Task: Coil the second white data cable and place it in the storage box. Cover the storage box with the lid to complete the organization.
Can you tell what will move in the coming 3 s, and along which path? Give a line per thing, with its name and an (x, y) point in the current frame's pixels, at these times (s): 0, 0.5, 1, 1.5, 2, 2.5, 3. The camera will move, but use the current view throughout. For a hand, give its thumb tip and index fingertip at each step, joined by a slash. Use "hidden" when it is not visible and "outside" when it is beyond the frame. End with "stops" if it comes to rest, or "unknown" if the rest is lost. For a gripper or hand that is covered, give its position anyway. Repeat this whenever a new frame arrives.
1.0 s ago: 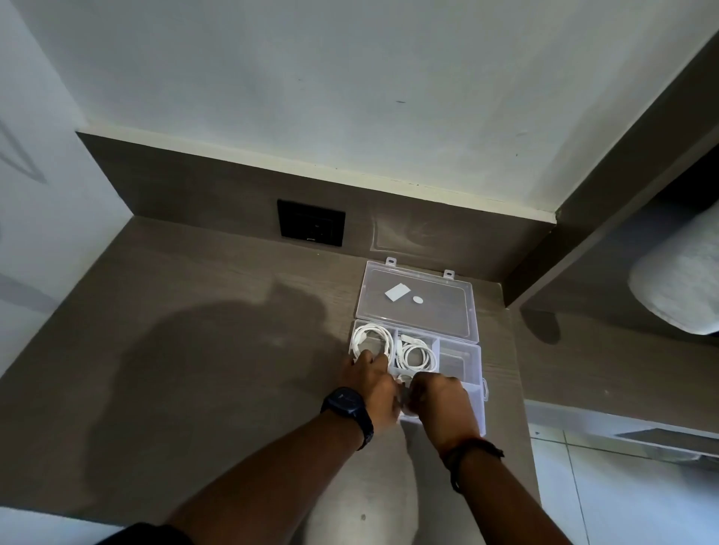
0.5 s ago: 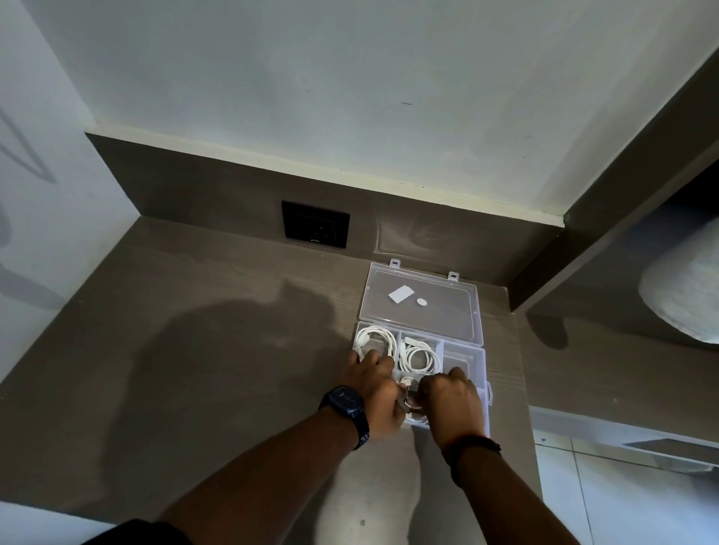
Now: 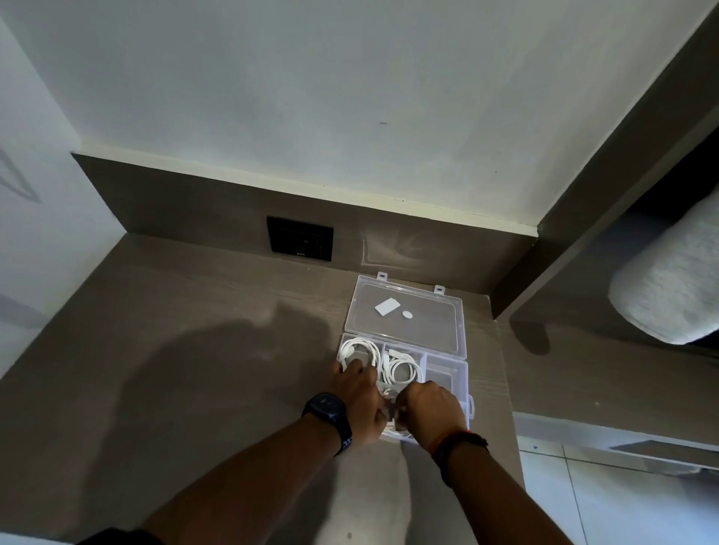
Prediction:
clear plastic storage box lid: (407, 316) (407, 316) (413, 315) (406, 341) (390, 384) (389, 386) (390, 371)
left hand: (383, 410)/(378, 405) (388, 392)/(380, 382) (360, 316)/(361, 312) (357, 374)/(372, 305) (354, 425)/(369, 380) (356, 421)/(368, 376) (353, 401)/(371, 359)
right hand: (402, 414)/(397, 408) (398, 403)/(407, 395) (446, 339)/(477, 320) (445, 356)/(455, 344) (410, 445)/(424, 403) (429, 429)/(432, 411) (422, 415)/(427, 403)

